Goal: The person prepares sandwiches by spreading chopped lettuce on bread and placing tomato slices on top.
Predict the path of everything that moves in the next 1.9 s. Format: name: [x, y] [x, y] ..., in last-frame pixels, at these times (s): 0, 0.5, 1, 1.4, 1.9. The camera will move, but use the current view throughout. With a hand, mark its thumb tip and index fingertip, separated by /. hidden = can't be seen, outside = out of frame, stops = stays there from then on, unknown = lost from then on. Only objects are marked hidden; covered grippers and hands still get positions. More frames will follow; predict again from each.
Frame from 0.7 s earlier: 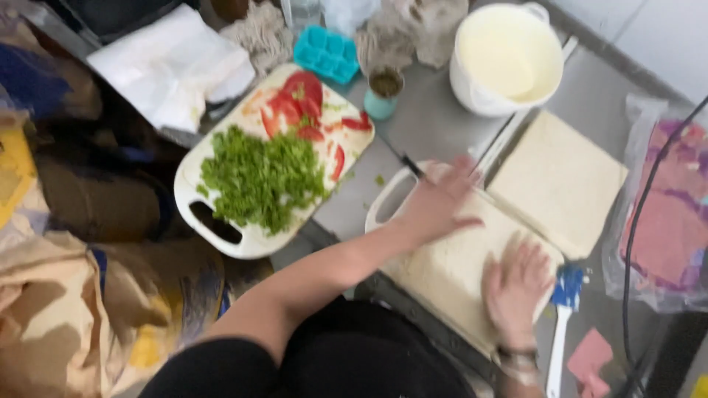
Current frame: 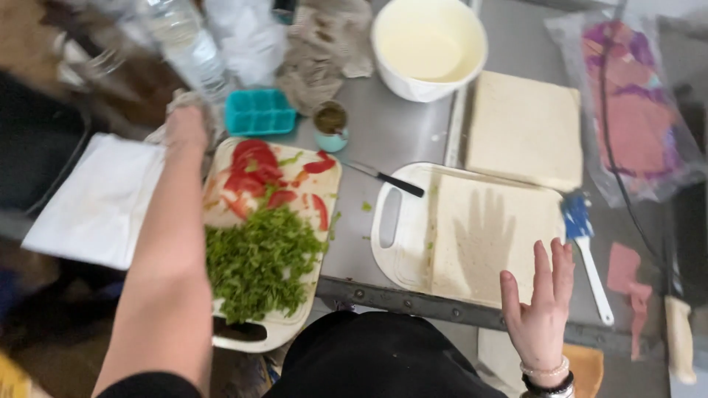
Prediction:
stained beige cloth rag: [315, 66] [313, 64] [500, 227] outside outside
left hand: [197, 118]/[198, 119] [291, 86]/[296, 83] unknown
right hand: [509, 275]/[540, 246] [544, 310]/[583, 291] [650, 335]/[638, 286] outside/[695, 384] outside

